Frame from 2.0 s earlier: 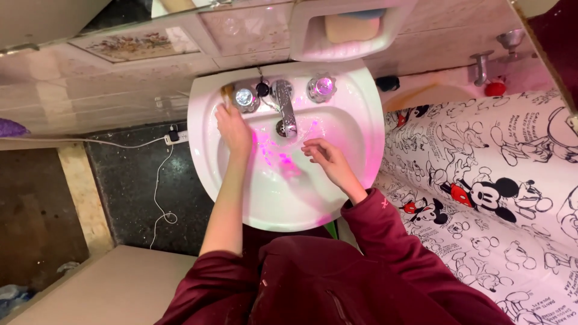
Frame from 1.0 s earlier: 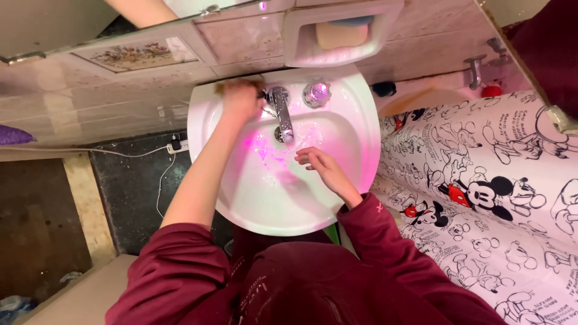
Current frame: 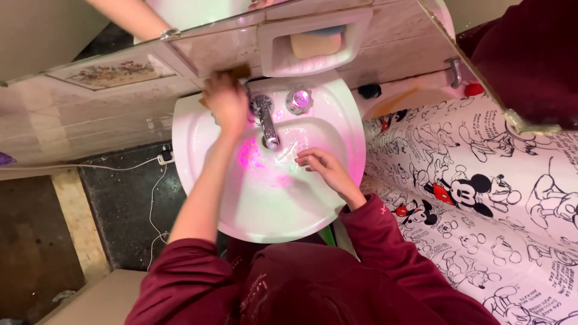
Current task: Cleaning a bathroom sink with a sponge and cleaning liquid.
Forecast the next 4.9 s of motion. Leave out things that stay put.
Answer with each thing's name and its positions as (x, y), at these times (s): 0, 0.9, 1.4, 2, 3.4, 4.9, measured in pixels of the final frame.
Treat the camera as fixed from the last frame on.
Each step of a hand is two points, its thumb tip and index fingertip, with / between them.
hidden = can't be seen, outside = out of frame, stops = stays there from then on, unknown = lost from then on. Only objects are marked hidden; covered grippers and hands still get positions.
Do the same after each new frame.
yellow sponge with dark scouring side: (229, 78) (292, 86) (327, 107) (321, 80) (238, 193) (260, 141)
left hand: (238, 86)/(228, 78) (314, 98)/(304, 85) (325, 118)/(331, 109) (329, 93)/(323, 78) (236, 200)/(235, 191) (260, 149)/(263, 140)
right hand: (308, 159)/(299, 157) (327, 160)/(319, 156) (336, 158)/(328, 155) (350, 162)/(342, 158) (348, 199)/(342, 193) (315, 210)/(310, 203)

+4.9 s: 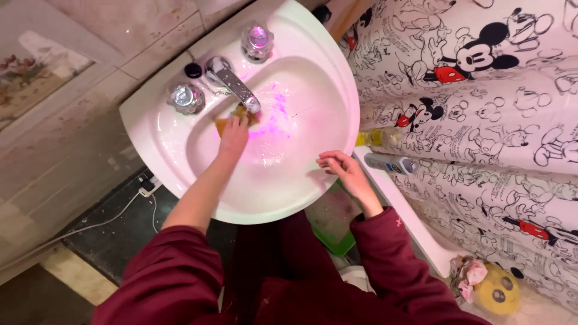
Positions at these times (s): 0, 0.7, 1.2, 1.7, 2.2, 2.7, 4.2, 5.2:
yellow sponge with dark scouring side: (235, 121) (233, 120) (249, 152) (220, 127) (322, 154) (256, 156) (259, 193) (259, 193)
left hand: (239, 130)/(238, 119) (245, 125)/(248, 115) (267, 159)/(264, 153) (213, 145)/(219, 123) (324, 173)/(320, 161) (268, 174)/(252, 150) (229, 123)/(224, 120) (265, 113)/(267, 117)
right hand: (331, 159)/(321, 156) (326, 162)/(317, 159) (316, 162)/(307, 158) (307, 166)/(299, 162) (315, 166)/(306, 161) (329, 160)/(320, 157) (276, 119)/(269, 120) (262, 114)/(258, 121)

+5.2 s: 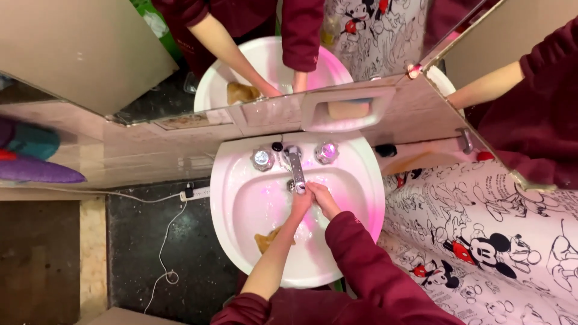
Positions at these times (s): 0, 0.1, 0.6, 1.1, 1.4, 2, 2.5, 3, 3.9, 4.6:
yellow sponge with dark scouring side: (270, 240) (270, 240) (270, 240) (270, 240) (270, 240) (270, 240) (270, 240) (267, 231) (288, 191) (270, 174)
left hand: (310, 184)/(310, 188) (309, 182)/(309, 186) (293, 197)/(292, 194) (308, 178)/(307, 179) (309, 181)/(310, 181) (315, 229)/(322, 227) (354, 304)/(368, 306) (286, 232)/(288, 222) (282, 183)/(295, 184) (276, 176)/(275, 171)
right hand: (308, 183)/(302, 186) (307, 182)/(301, 184) (291, 186)/(289, 188) (314, 179)/(308, 180) (318, 181)/(313, 180) (300, 180)/(295, 179) (295, 180)/(294, 177) (285, 183)/(285, 187) (305, 187)/(301, 184) (296, 189)/(292, 189)

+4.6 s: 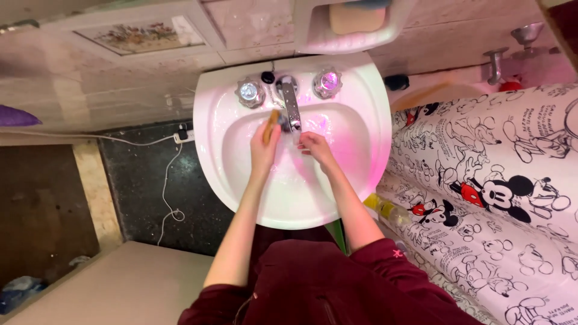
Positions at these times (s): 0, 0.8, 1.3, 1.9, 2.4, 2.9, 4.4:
yellow sponge with dark scouring side: (273, 125) (286, 66) (303, 127) (303, 154) (301, 135) (299, 152) (216, 116)
left hand: (280, 126)/(278, 119) (301, 59)/(299, 55) (310, 131)/(312, 110) (298, 155)/(302, 148) (286, 122)/(301, 119) (290, 137)/(299, 136) (216, 131)/(224, 111)
right hand: (302, 138)/(297, 139) (291, 132)/(286, 131) (295, 130)/(299, 118) (303, 137)/(299, 138) (317, 135)/(311, 135) (312, 140)/(306, 140) (288, 148)/(282, 146)

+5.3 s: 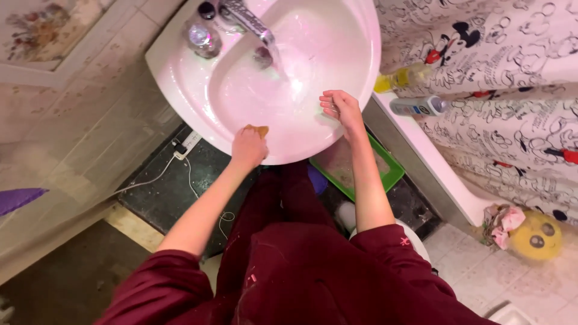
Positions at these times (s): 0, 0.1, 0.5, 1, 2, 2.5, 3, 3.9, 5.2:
yellow sponge with dark scouring side: (257, 133) (265, 135) (341, 89) (296, 15) outside (380, 53) (381, 52) outside outside
left hand: (268, 143)/(266, 134) (282, 142)/(272, 135) (367, 92)/(344, 79) outside outside (406, 25)/(414, 16) (362, 97)/(357, 81) (285, 42)/(288, 46) (303, 40)/(302, 49)
right hand: (335, 93)/(325, 95) (344, 92)/(332, 94) (382, 83)/(369, 84) (468, 37)/(445, 38) (444, 49)/(424, 51) (422, 46)/(413, 42) (402, 43)/(405, 35) (370, 46)/(359, 47) (308, 42)/(297, 47)

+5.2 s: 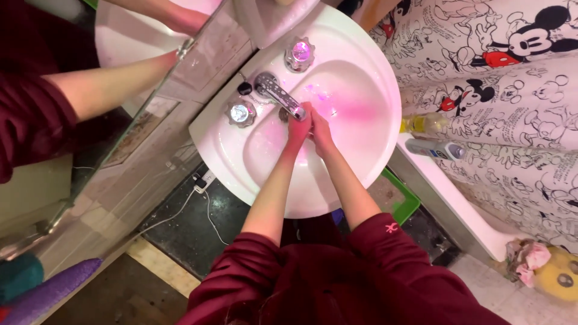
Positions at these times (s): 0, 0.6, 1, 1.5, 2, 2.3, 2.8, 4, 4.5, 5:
chrome tap knob: (241, 114) (241, 114) (241, 114) (241, 114) (241, 114) (241, 114) hidden hidden hidden (248, 124)
left hand: (310, 107)/(308, 113) (285, 86)/(281, 75) (301, 109)/(299, 100) (292, 98)/(292, 100) (291, 123)/(279, 116) (291, 145)/(283, 135) (352, 163)/(354, 150) (310, 150)/(305, 137) (302, 164)/(296, 154) (258, 127)/(224, 122)
right hand: (314, 109)/(304, 112) (299, 118)/(291, 119) (302, 118)/(294, 118) (309, 137)/(305, 134) (305, 144)/(330, 119) (307, 160)/(339, 131) (373, 193)/(406, 175) (328, 230)/(350, 205) (338, 227)/(338, 211) (331, 185)/(329, 175)

